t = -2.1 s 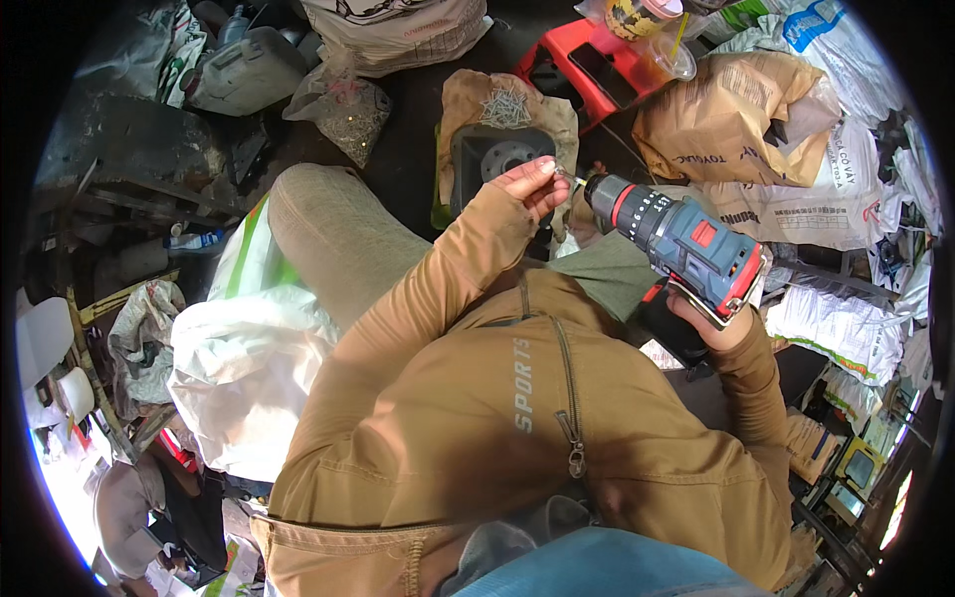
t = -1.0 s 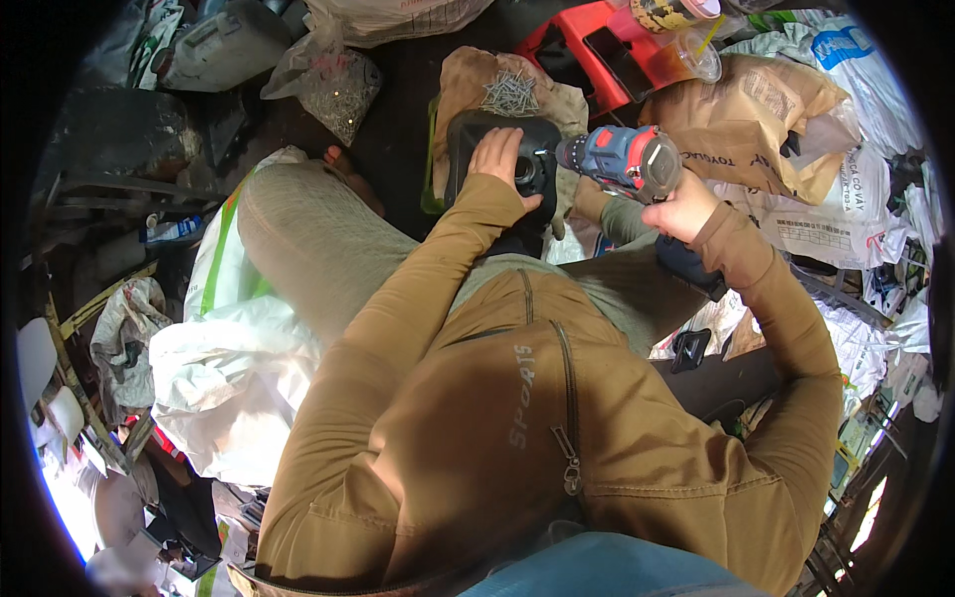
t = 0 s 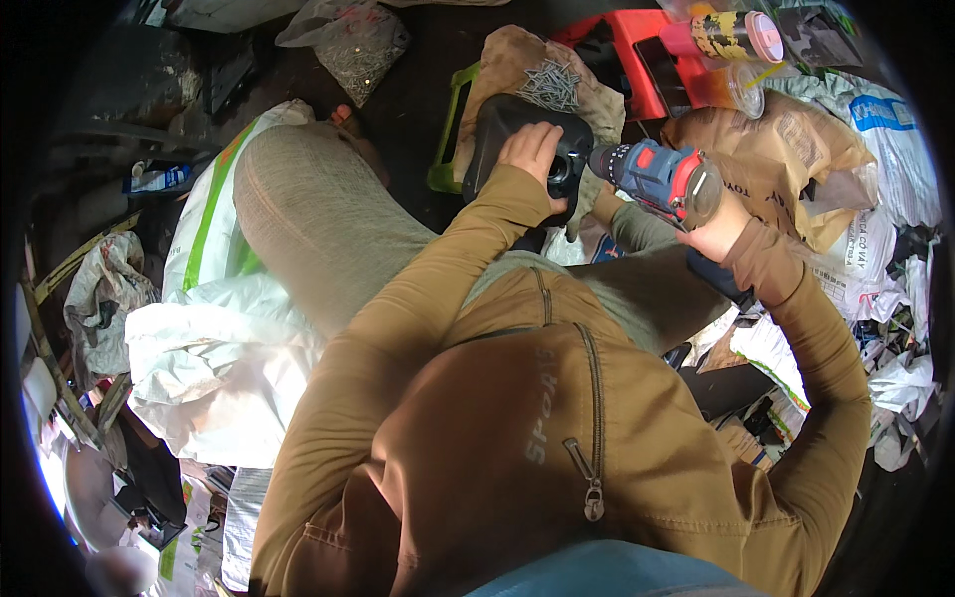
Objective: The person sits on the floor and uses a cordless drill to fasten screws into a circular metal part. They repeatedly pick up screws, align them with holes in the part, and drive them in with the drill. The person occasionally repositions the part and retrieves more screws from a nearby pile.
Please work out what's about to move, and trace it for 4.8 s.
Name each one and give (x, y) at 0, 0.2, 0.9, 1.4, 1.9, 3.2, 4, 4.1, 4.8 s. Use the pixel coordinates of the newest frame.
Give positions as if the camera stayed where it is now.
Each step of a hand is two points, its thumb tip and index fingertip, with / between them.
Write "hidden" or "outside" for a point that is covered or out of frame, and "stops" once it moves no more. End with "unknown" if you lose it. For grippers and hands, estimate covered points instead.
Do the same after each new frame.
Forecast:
blue and red cordless drill: (664, 182) (662, 181) (694, 227) (688, 225) (688, 227) (682, 243) (734, 319) (733, 320) (730, 330)
round black flange with holes: (557, 169) (556, 170) (551, 167) (549, 165) (551, 168) (564, 192) (578, 188) (581, 188) (541, 185)
small silver screw: hidden hidden (598, 169) (599, 165) (601, 168) (586, 177) (636, 201) (638, 201) (645, 216)
left hand: (562, 198)/(562, 130) (561, 197)/(562, 131) (559, 197)/(558, 126) (558, 198)/(551, 126) (554, 199)/(557, 126) (562, 220)/(574, 153) (580, 223)/(561, 130) (581, 224)/(565, 130) (460, 124)/(592, 150)
right hand: (675, 226)/(663, 192) (671, 226)/(658, 195) (697, 283)/(694, 245) (685, 271)/(686, 237) (684, 273)/(685, 241) (679, 292)/(678, 261) (711, 367)/(717, 341) (706, 369)/(715, 340) (698, 381)/(706, 354)

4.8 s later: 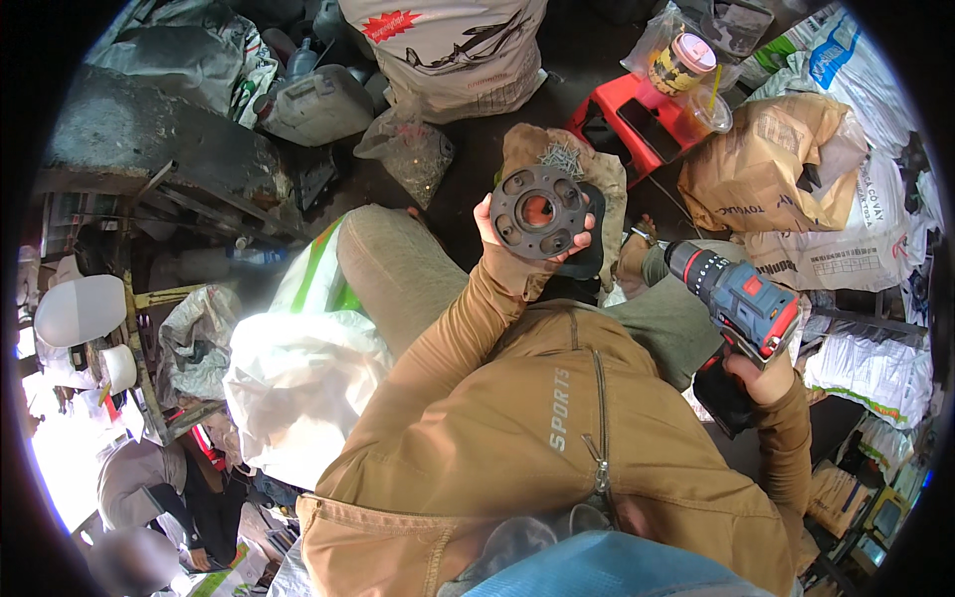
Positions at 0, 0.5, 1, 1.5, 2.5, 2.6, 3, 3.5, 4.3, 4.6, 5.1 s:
blue and red cordless drill: (742, 303) (747, 292) (755, 289) (733, 298) (670, 271) (665, 249) (658, 203) (669, 186) (658, 197) stops
round black flange with holes: (537, 212) (542, 212) (571, 222) (588, 239) (580, 253) (582, 238) (585, 222) (593, 216) (588, 220) (587, 219) (586, 227)
small silver screw: (637, 231) (630, 218) (623, 211) (612, 226) hidden hidden hidden hidden hidden hidden hidden
left hand: (483, 187)/(576, 188) (492, 187)/(571, 181) (590, 253)/(564, 186) (600, 265)/(585, 198) (589, 272)/(578, 210) (591, 261)/(579, 197) (594, 247)/(579, 183) (598, 240)/(580, 178) (590, 248)/(582, 194) stops
right hand: (730, 361)/(728, 333) (732, 357)/(734, 331) (736, 359)/(737, 331) (721, 357)/(720, 317) (672, 298)/(670, 280) (671, 281)/(665, 258) (675, 241)/(681, 243) (686, 229)/(671, 216) (673, 236)/(662, 225) (670, 237)/(660, 228) (669, 234)/(656, 217)

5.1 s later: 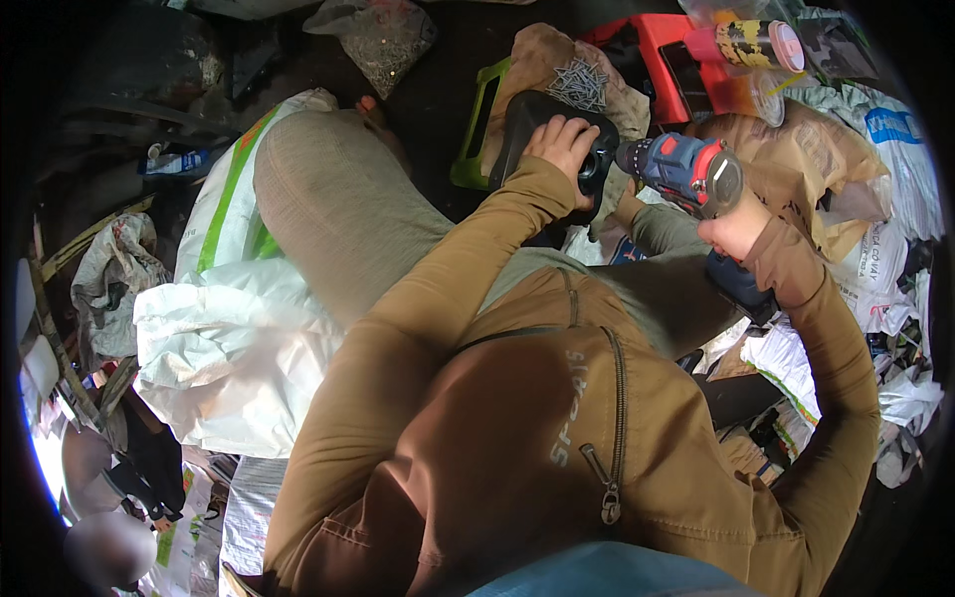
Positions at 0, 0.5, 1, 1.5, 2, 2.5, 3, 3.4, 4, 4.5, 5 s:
blue and red cordless drill: (686, 175) (683, 184) (662, 167) (646, 329) (641, 323) (641, 323) (641, 323) (633, 322) (739, 333) (747, 271) (749, 290)
small silver screw: hidden hidden hidden hidden hidden hidden hidden hidden hidden (604, 96) (649, 181)
left hand: (586, 196)/(598, 131) (587, 199)/(600, 134) (585, 194)/(597, 129) (549, 199)/(541, 103) (540, 172)/(552, 120) (548, 160)/(552, 123) (534, 171)/(553, 123) (552, 79)/(543, 65) (542, 73)/(545, 51) (600, 107)/(599, 97) (634, 182)/(647, 173)
right hand: (701, 226)/(689, 198) (687, 214)/(674, 189) (684, 224)/(676, 200) (640, 382)/(639, 352) (565, 206)/(601, 124) (551, 191)/(573, 125) (659, 220)/(659, 173) (627, 365)/(640, 330) (706, 373)/(715, 358) (708, 327)/(717, 287) (711, 353)/(717, 328)

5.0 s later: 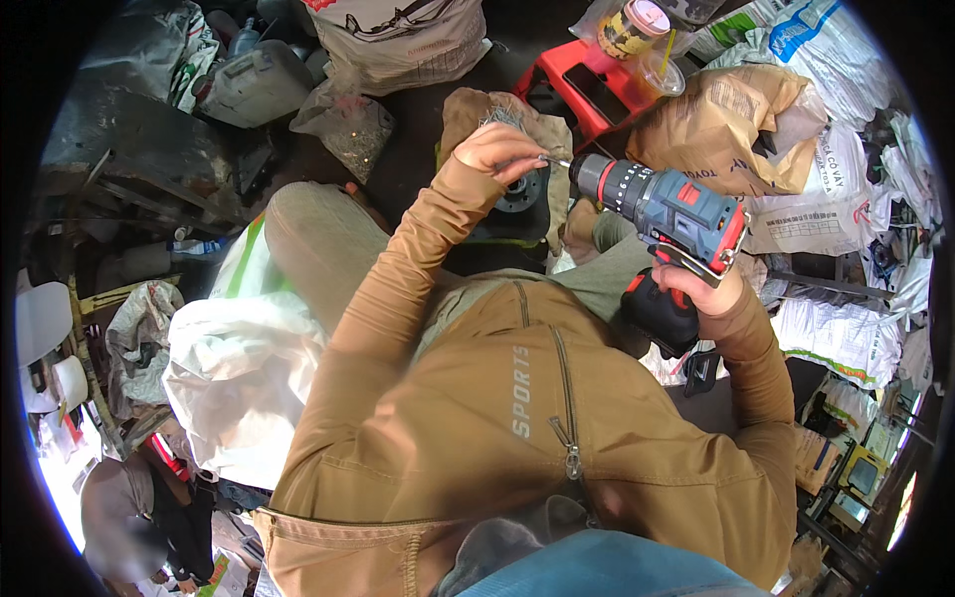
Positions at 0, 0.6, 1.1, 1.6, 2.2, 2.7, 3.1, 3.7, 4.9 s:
blue and red cordless drill: (676, 213) (643, 184) (579, 145) (577, 158) (581, 165) (580, 152) (695, 222) (705, 237) (674, 232)
small silver screw: (545, 160) (518, 167) hidden hidden hidden hidden hidden hidden hidden
left hand: (535, 166)/(539, 153) (505, 179)/(503, 138) (517, 221)/(501, 157) (512, 201)/(508, 162) (508, 193)/(511, 167) (510, 211)/(507, 163) (478, 137)/(468, 137) (484, 112)/(483, 106) (539, 195)/(546, 181)
right hand: (658, 276)/(655, 252) (649, 243)/(637, 205) (595, 186)/(588, 176) (590, 183)/(569, 164) (591, 176)/(576, 171) (602, 188)/(584, 162) (675, 273)/(674, 252) (682, 285)/(680, 269) (665, 292)/(656, 267)

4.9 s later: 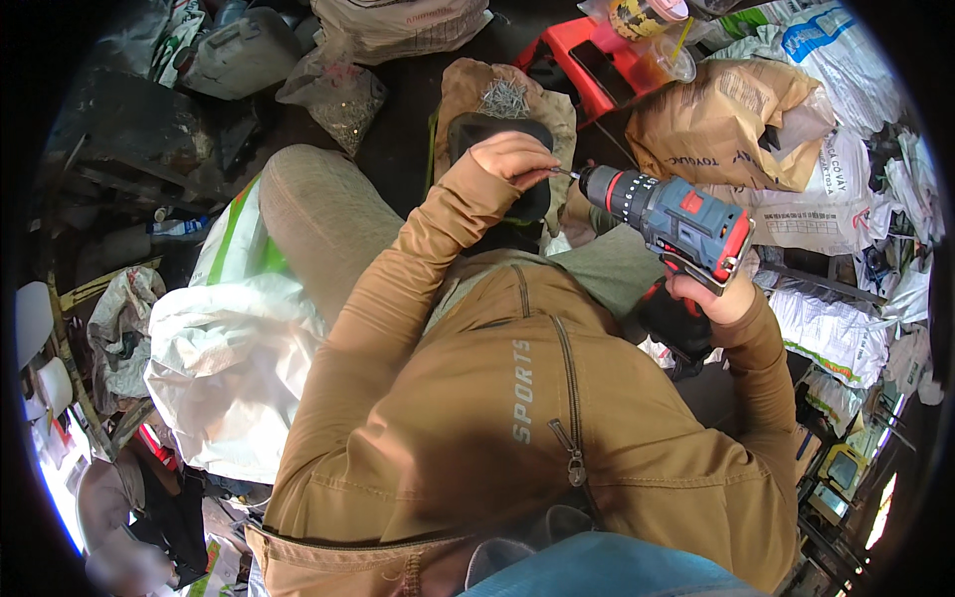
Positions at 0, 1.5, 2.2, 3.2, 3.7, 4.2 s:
blue and red cordless drill: (683, 224) (604, 189) (592, 187) (678, 256) (672, 215) (678, 213)
small silver screw: hidden hidden hidden hidden (529, 103) (555, 123)
left hand: (545, 176)/(554, 162) (507, 175)/(505, 141) (510, 178)/(505, 135) (491, 104)/(488, 99) (528, 101)/(534, 108) (536, 112)/(545, 124)
right hand: (673, 286)/(665, 259) (611, 211)/(590, 195) (595, 214)/(590, 198) (656, 310)/(654, 276) (646, 275)/(644, 239) (643, 268)/(642, 239)

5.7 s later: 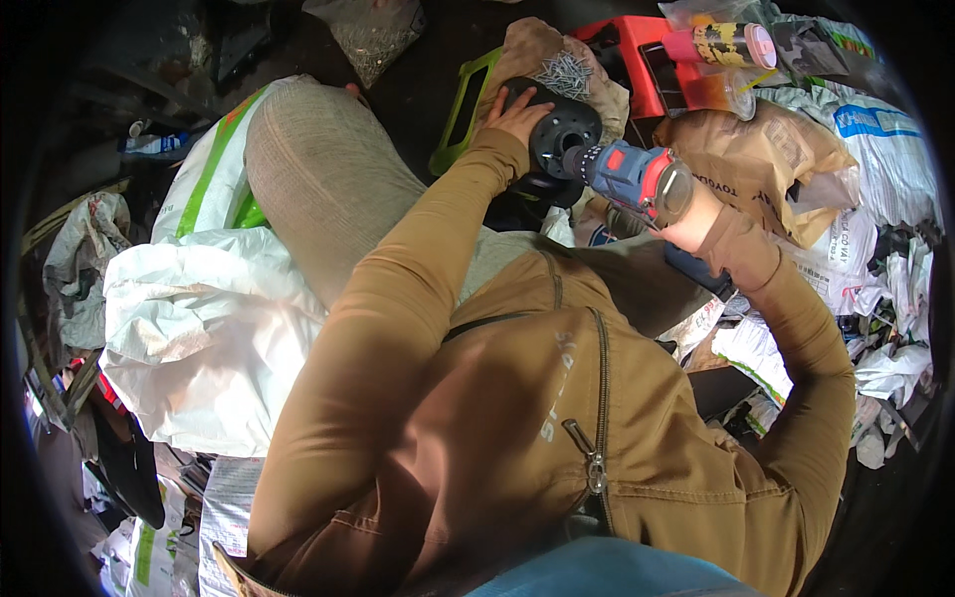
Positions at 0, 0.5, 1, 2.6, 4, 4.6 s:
blue and red cordless drill: (637, 182) (631, 185) (634, 187) (588, 301) hidden hidden
round black flange with holes: (566, 145) (568, 144) (569, 146) (723, 202) hidden hidden
black square base plate: (546, 139) (546, 139) (546, 139) (692, 186) hidden hidden
left hand: (544, 157)/(554, 109) (535, 146)/(554, 112) (537, 145)/(554, 114) (720, 136)/(725, 145) unknown
right hand: (645, 224)/(630, 194) (626, 203)/(610, 188) (636, 207)/(615, 191) (592, 342)/(598, 308) (617, 253)/(611, 240) (621, 238)/(616, 227)

